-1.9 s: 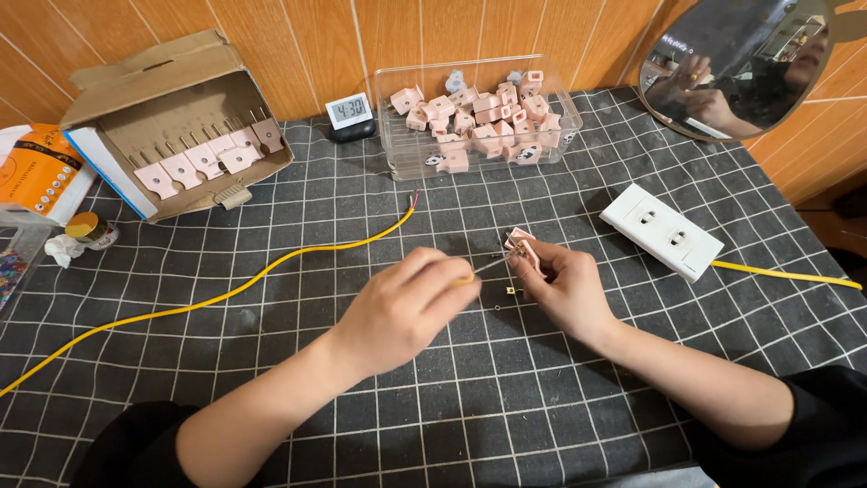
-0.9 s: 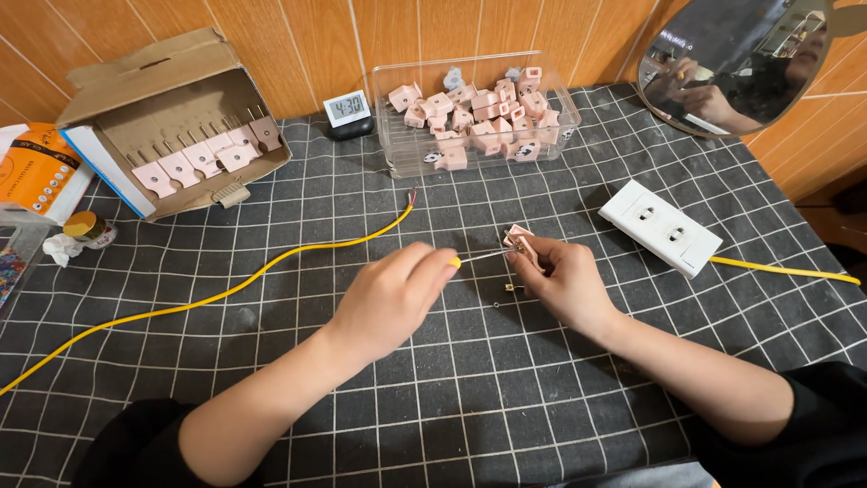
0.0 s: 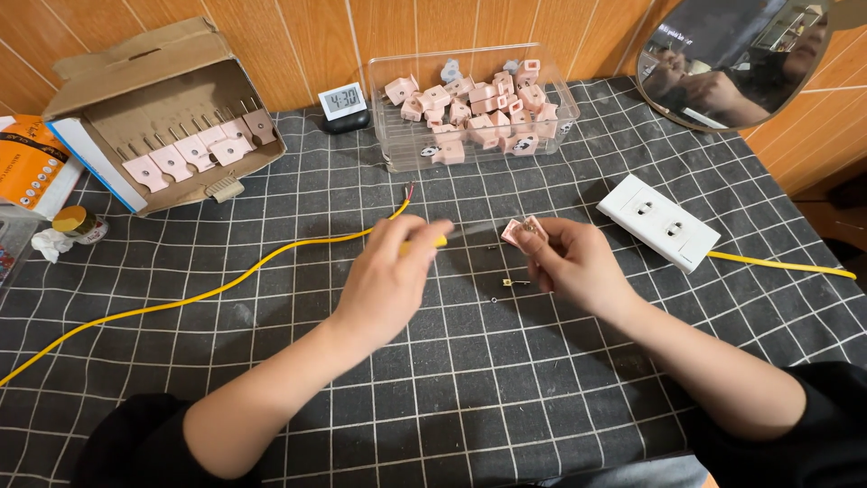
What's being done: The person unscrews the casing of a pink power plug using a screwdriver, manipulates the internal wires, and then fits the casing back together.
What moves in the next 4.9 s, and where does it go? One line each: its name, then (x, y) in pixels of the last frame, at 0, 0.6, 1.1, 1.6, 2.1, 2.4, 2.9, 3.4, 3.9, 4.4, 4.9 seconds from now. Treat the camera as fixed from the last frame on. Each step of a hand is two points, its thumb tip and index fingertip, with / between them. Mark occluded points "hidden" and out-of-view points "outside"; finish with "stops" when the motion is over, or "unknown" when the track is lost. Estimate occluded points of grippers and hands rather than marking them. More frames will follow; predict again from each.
yellow and blue screwdriver: (436, 241) (439, 280) (438, 274) (433, 272) (438, 296) (442, 299) (442, 290) (442, 279) (443, 275) (455, 264) (460, 269)
pink plug body with prongs: (534, 232) (512, 254) (510, 270) (515, 262) (495, 286) (492, 297) (495, 301) (514, 254) (516, 248) stops
brass prong terminal: (509, 282) (492, 290) (478, 297) (480, 284) (480, 280) (480, 287) hidden hidden hidden hidden hidden
left hand: (428, 247)/(448, 229) (462, 281)/(470, 272) (478, 294)/(491, 264) (466, 284)/(474, 269) (459, 274)/(472, 273) (460, 282)/(475, 281) (452, 285)/(469, 263) (448, 278)/(452, 274) (448, 276)/(448, 275) (456, 273)/(465, 272) (460, 277)/(464, 280)
right hand: (512, 231)/(509, 253) (507, 242)/(497, 267) (513, 256)/(493, 281) (518, 250)/(497, 271) (495, 269)/(483, 298) (488, 278)/(483, 311) (485, 299)/(479, 314) (508, 259)/(498, 260) (509, 258)/(504, 254) (507, 252)/(503, 246) (509, 253)/(505, 246)

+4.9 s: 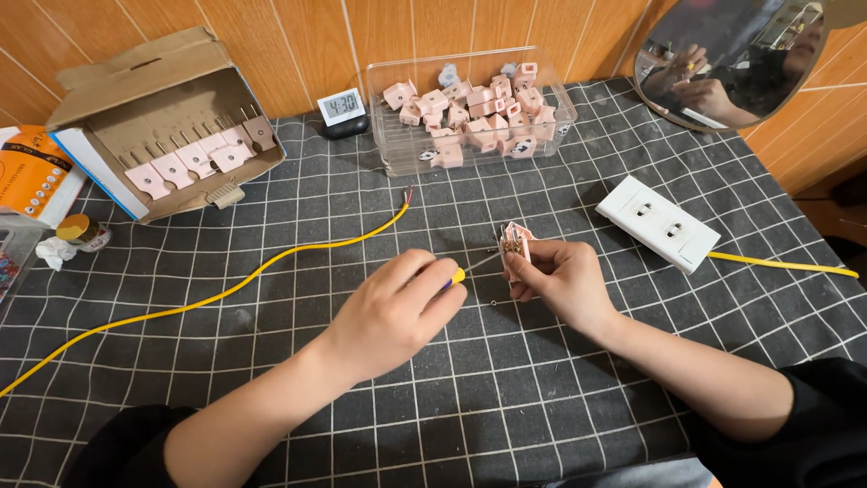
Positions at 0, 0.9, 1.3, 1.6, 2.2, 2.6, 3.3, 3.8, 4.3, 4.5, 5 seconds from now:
yellow and blue screwdriver: (455, 277) (404, 251) (388, 262) stops
pink plug body with prongs: (515, 249) (531, 230) (505, 258) (509, 254) (505, 264) (508, 260) (497, 274) (505, 263) (497, 273) stops
pink plug cover half: (520, 230) (516, 224) (474, 257) (466, 275) (452, 290) (431, 302) (464, 325) (463, 351) (471, 299) (467, 290) (469, 287)
left hand: (457, 283)/(461, 286) (394, 263)/(398, 261) (468, 327)/(478, 279) (464, 315)/(469, 293) (457, 313)/(450, 292) (446, 323)/(446, 277) (461, 292)/(468, 279) (464, 373)/(468, 343) (472, 323)/(478, 295) (465, 313)/(467, 289) (464, 308)/(467, 290)
right hand: (507, 258)/(503, 251) (524, 225)/(521, 235) (496, 251)/(487, 257) (501, 243)/(485, 248) (501, 254)/(478, 259) (506, 249)/(483, 250) (497, 267)/(471, 270) (504, 251)/(483, 263) (501, 263)/(478, 274) (502, 257)/(477, 269) (495, 262)/(479, 272)

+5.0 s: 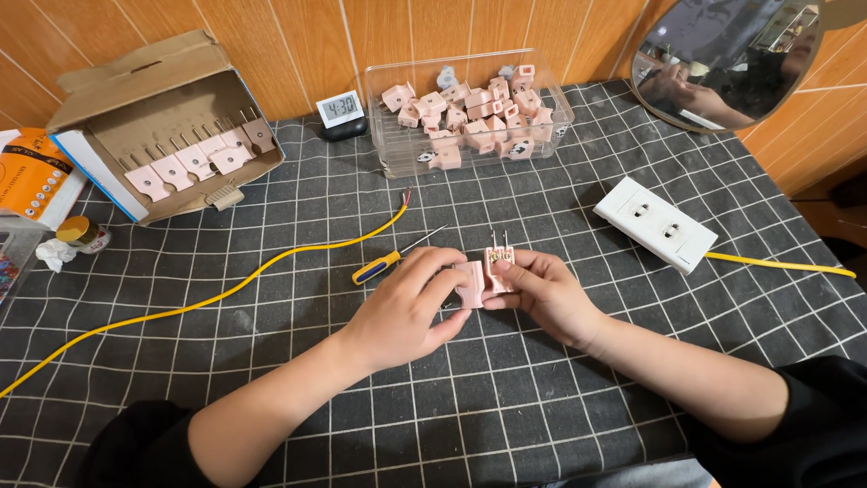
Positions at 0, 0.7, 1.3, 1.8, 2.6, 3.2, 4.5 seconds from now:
pink plug body with prongs: (500, 268) (484, 287) (483, 287) (484, 289) (507, 255) (499, 264) (476, 286)
pink plug cover half: (469, 283) (473, 289) (475, 287) (477, 287) (507, 251) (499, 261) (475, 285)
left hand: (464, 306)/(467, 288) (470, 309)/(476, 292) (468, 309)/(479, 289) (468, 311)/(486, 285) (469, 299)/(476, 254) (472, 338)/(484, 334) (459, 301)/(463, 294)
right hand: (495, 260)/(479, 271) (492, 278)/(460, 277) (477, 306)/(463, 281) (477, 302)/(464, 286) (504, 252)/(487, 247) (502, 256)/(481, 260) (473, 301)/(462, 287)

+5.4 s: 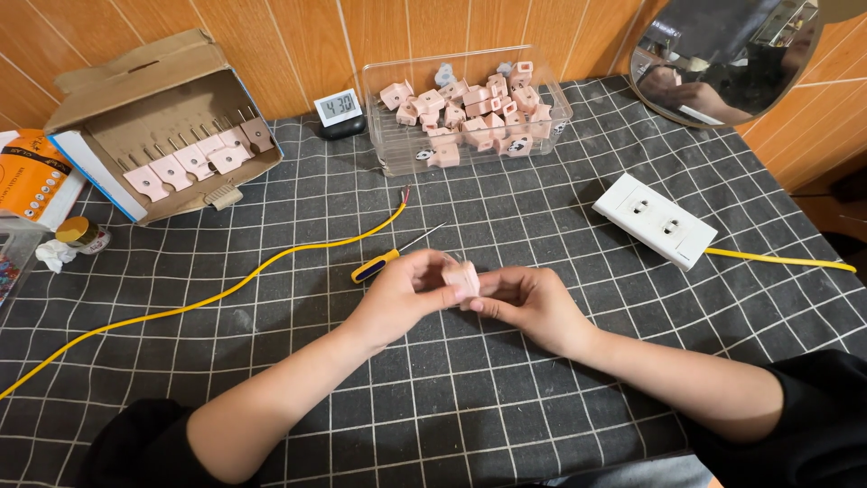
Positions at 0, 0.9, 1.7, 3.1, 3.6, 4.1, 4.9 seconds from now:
yellow and blue screwdriver: (386, 258) (386, 258) (386, 258) (386, 258) (388, 259) (386, 214) (432, 280)
pink plug body with prongs: (462, 281) (448, 264) (471, 300) (466, 300) (489, 265) (502, 241) (501, 245)
pink plug cover half: (461, 281) (450, 264) (471, 302) (466, 300) (489, 265) (502, 241) (501, 245)
left hand: (467, 291)/(461, 265) (452, 271)/(445, 249) (469, 313)/(470, 281) (467, 318)/(467, 289) (375, 290)/(373, 259) (375, 223)/(391, 206) (437, 287)/(430, 279)
right hand: (465, 308)/(462, 286) (468, 322)/(462, 313) (472, 292)/(466, 299) (467, 330)/(466, 305) (482, 282)/(484, 276) (496, 253)/(496, 251) (488, 264)/(496, 254)

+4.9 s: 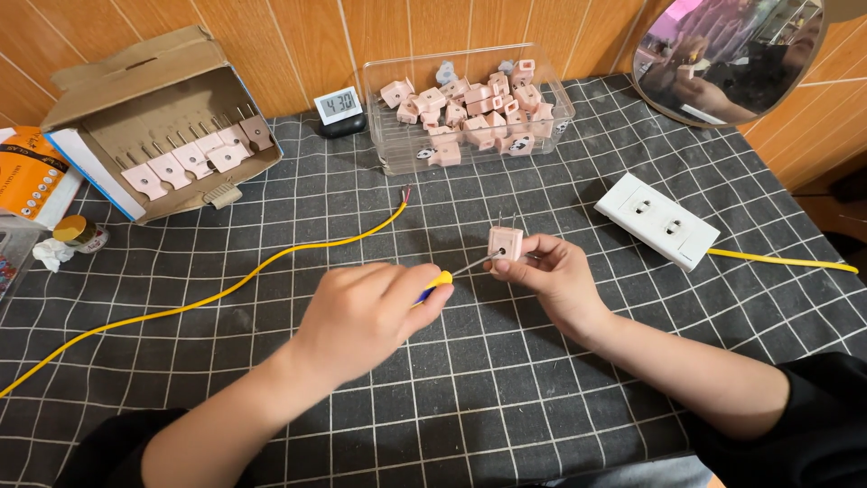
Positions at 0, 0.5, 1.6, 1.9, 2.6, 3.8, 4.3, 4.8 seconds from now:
yellow and blue screwdriver: (438, 282) (433, 286) (439, 277) (445, 270) (443, 266) stops
left hand: (442, 289)/(435, 281) (468, 307)/(468, 296) (467, 294)/(473, 287) (455, 286)/(459, 278) (447, 279)/(453, 268) (445, 278)/(450, 266) (448, 276)/(456, 278) (437, 275)/(451, 271)

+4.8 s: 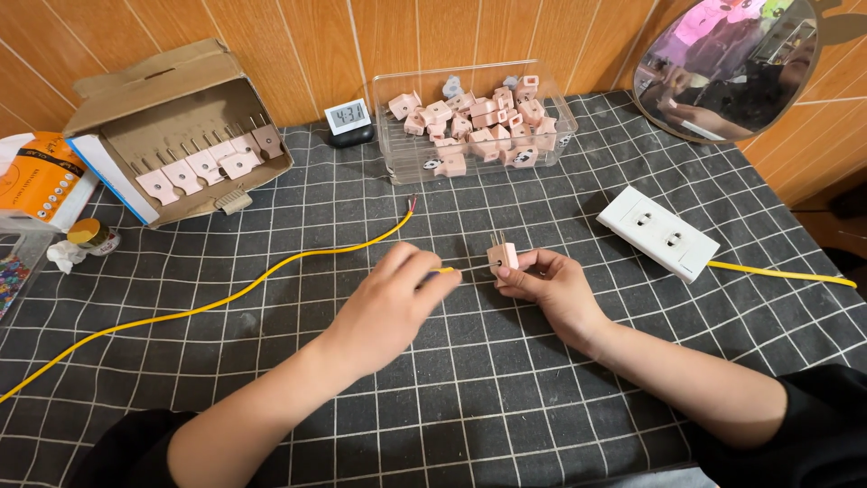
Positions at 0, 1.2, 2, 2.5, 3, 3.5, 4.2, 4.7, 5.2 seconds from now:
yellow and blue screwdriver: (444, 271) (437, 267) (458, 289) (450, 294) (451, 271) (444, 282) stops
pink plug body with prongs: (503, 259) (529, 234) (533, 230) (535, 239) (512, 250) (537, 236) (492, 274) (257, 102) hidden
pink plug cover half: (503, 259) (529, 234) (533, 230) (535, 239) (512, 250) (537, 236) (492, 274) (257, 102) hidden
left hand: (439, 284)/(452, 280) (426, 270)/(448, 253) (453, 291)/(476, 315) (443, 278)/(474, 313) (447, 274)/(469, 269) (443, 292)/(446, 278) (476, 289)/(477, 263) (251, 109)/(244, 95) (261, 117)/(254, 113)
right hand: (496, 268)/(505, 269) (512, 248)/(523, 236) (524, 248)/(525, 234) (527, 262)/(546, 242) (501, 268)/(513, 258) (518, 246)/(533, 242) (490, 313)/(486, 282) (499, 307)/(488, 282) (503, 315)/(497, 295)

